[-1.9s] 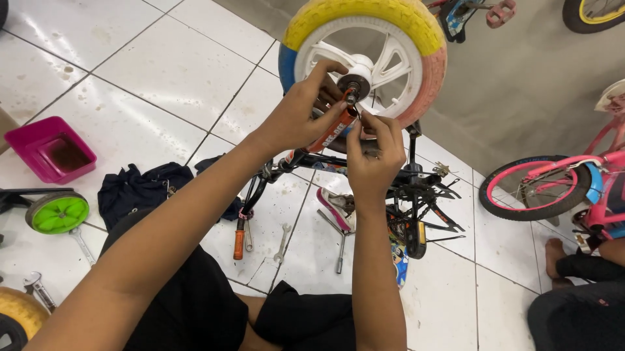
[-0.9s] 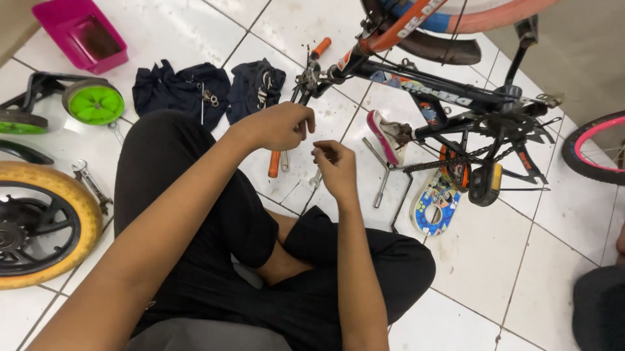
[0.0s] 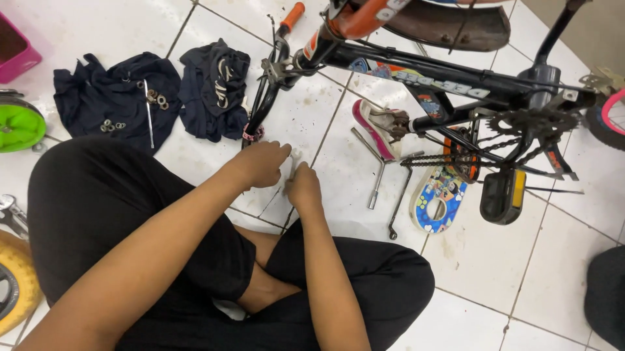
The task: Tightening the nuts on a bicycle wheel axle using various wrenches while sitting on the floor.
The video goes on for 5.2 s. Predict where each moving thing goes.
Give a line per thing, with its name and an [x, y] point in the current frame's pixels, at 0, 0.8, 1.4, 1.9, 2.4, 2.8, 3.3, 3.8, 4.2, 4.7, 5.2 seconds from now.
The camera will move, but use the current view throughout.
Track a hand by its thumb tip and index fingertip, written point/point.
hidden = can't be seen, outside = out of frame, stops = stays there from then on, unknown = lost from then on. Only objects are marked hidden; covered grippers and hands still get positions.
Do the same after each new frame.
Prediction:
Y-shaped socket wrench: [383, 162] [386, 164] [347, 166] [327, 166] [332, 173] stops
black combination wrench: hidden hidden [374, 152] [374, 152] [367, 146] [339, 145] [345, 152] stops
silver adjustable wrench: [258, 156] [258, 156] [258, 156] [258, 156] [258, 156] [258, 156] [264, 159] [270, 162] [274, 165] [296, 144] [300, 150]
left hand: [274, 168]/[284, 150] [298, 186]/[307, 166] [294, 176]/[304, 162] [292, 174]/[308, 152] [284, 178]/[297, 160] [285, 183]/[300, 162] [283, 166]/[285, 159] [263, 139]/[262, 146] [269, 130]/[263, 133] [267, 129]/[262, 132] [271, 140]/[264, 140]
right hand: [290, 183]/[297, 178] [363, 188]/[377, 183] [336, 195]/[338, 182] [343, 171]/[348, 165] [344, 175]/[361, 150] [331, 175]/[333, 155] [294, 176]/[291, 155] [264, 170]/[275, 167] [263, 162]/[275, 162] [290, 160]/[295, 164] [272, 163]/[276, 163]

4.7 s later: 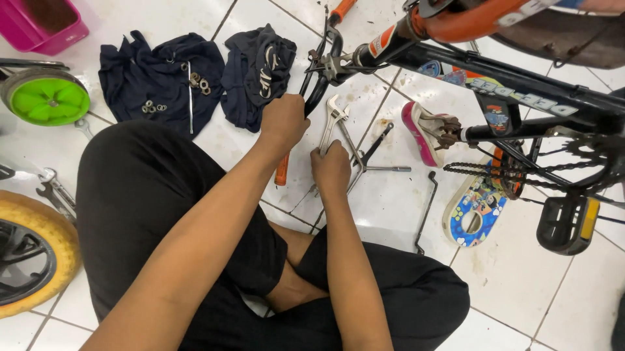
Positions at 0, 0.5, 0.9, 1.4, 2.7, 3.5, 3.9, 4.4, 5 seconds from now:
silver adjustable wrench: [327, 135] [340, 136] stops
bunch of dark open-end wrenches: [58, 196] [58, 196] [58, 196] [58, 196] [89, 195] [108, 176] [56, 170] [33, 180] [28, 189]
small silver combination wrench: [85, 129] [85, 129] [85, 129] [85, 129] [85, 129] [85, 129] [85, 129] [112, 159] [104, 162]
left hand: [301, 116]/[295, 119] [306, 129]/[299, 128] [152, 104]/[150, 87] outside [102, 198]/[95, 193] [98, 178]/[82, 170] [29, 160]/[39, 150] [41, 182]/[49, 168] [28, 177]/[41, 172]
right hand: [321, 151]/[326, 156] [305, 154]/[309, 155] [198, 124]/[203, 125] outside [109, 161]/[109, 149] [94, 148]/[103, 144] [55, 140]/[61, 128] [102, 143]/[108, 136] [105, 168]/[112, 164]

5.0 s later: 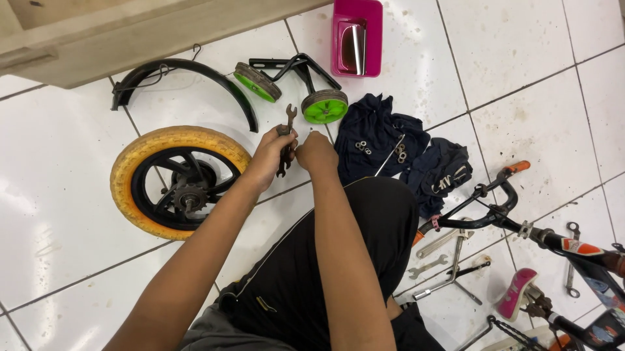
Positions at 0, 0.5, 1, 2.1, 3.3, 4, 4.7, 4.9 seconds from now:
long dark offset ring wrench: [478, 338] [478, 338] [478, 338] [478, 338] [485, 326] [530, 318] [544, 321] [556, 328]
bunch of dark open-end wrenches: [286, 141] [331, 142] [524, 235] [500, 278] [499, 285] [479, 271] [476, 292] [476, 292]
small silver combination wrench: [345, 160] [392, 180] [537, 264] [493, 290] hidden hidden hidden hidden
left hand: [291, 135]/[297, 136] [335, 139]/[349, 134] [535, 235]/[546, 235] [508, 288]/[505, 282] [502, 290]/[510, 286] [472, 273]/[476, 265] [536, 320]/[543, 322] [535, 324]/[546, 320]
right hand: [307, 149]/[309, 148] [389, 185]/[373, 179] [503, 255]/[496, 243] [479, 293]/[484, 285] [508, 330]/[506, 321] [558, 326]/[557, 319] [580, 339]/[578, 332] [590, 346]/[594, 337]

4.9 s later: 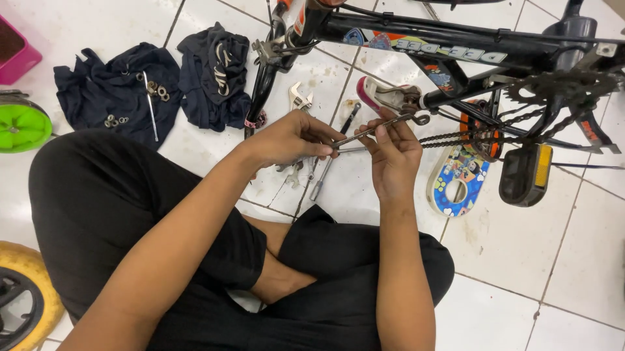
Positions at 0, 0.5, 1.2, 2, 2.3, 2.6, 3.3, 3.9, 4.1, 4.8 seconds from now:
long dark offset ring wrench: [365, 134] [357, 128] [367, 129] [369, 129] [380, 134] [442, 162] outside outside outside [465, 10]
left hand: [328, 152]/[340, 138] [312, 86]/[334, 119] [332, 136]/[339, 111] [333, 137]/[340, 127] [338, 144]/[349, 136] [375, 182]/[387, 167] [372, 186]/[408, 108] outside outside outside
right hand: [380, 125]/[383, 113] [381, 129]/[388, 113] [387, 134]/[395, 119] [387, 131]/[388, 114] [400, 131]/[387, 120] [463, 141]/[437, 133] outside/[601, 73] outside outside [443, 11]/[433, 60]

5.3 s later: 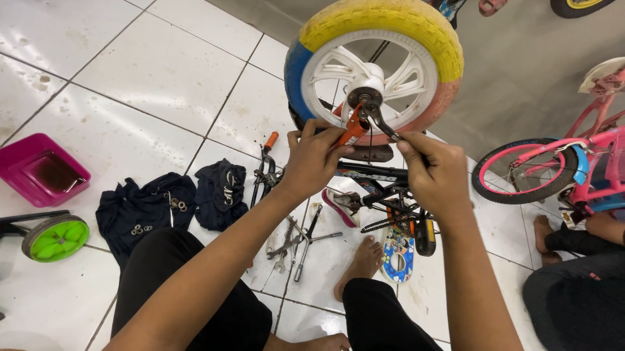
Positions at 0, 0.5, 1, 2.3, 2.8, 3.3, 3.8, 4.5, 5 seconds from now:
long dark offset ring wrench: [402, 144] [410, 146] [388, 151] [359, 171] [396, 155] [402, 147] [387, 155] [410, 139] [362, 146]
left hand: [353, 147]/[348, 135] [353, 148]/[348, 135] [353, 147]/[348, 134] [310, 158]/[323, 168] [339, 148]/[345, 103] [350, 142]/[352, 123] [348, 141]/[350, 123] [349, 174]/[368, 188] [312, 158]/[318, 174]
right hand: [403, 145]/[394, 144] [401, 139]/[398, 141] [382, 150]/[382, 156] [383, 179]/[382, 161] [400, 153]/[395, 160] [406, 148]/[407, 154] [384, 154]/[382, 159] [418, 137]/[406, 137] [369, 164]/[368, 173]

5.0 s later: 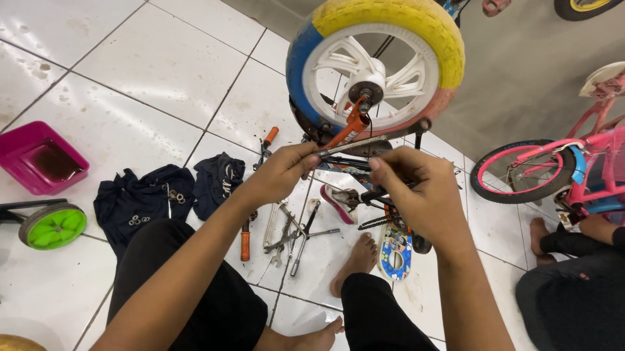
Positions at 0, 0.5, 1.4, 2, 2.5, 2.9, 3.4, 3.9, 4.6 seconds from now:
long dark offset ring wrench: [366, 142] [392, 154] [403, 146] [350, 155] [401, 132] [409, 134] [404, 136] [402, 137] [399, 143]
left hand: [315, 153]/[320, 169] [361, 141]/[360, 103] [355, 134]/[354, 120] [352, 134]/[360, 127] [377, 121]/[357, 130] [370, 123]/[355, 133] [372, 120]/[354, 133] [367, 118]/[346, 138] [368, 119]/[346, 136]
right hand: [373, 160]/[371, 169] [400, 159]/[392, 159] [408, 148]/[403, 157] [343, 159]/[341, 168] [403, 139]/[389, 154] [407, 137]/[394, 158] [404, 141]/[391, 161] [401, 141]/[389, 161] [403, 142]/[405, 171]

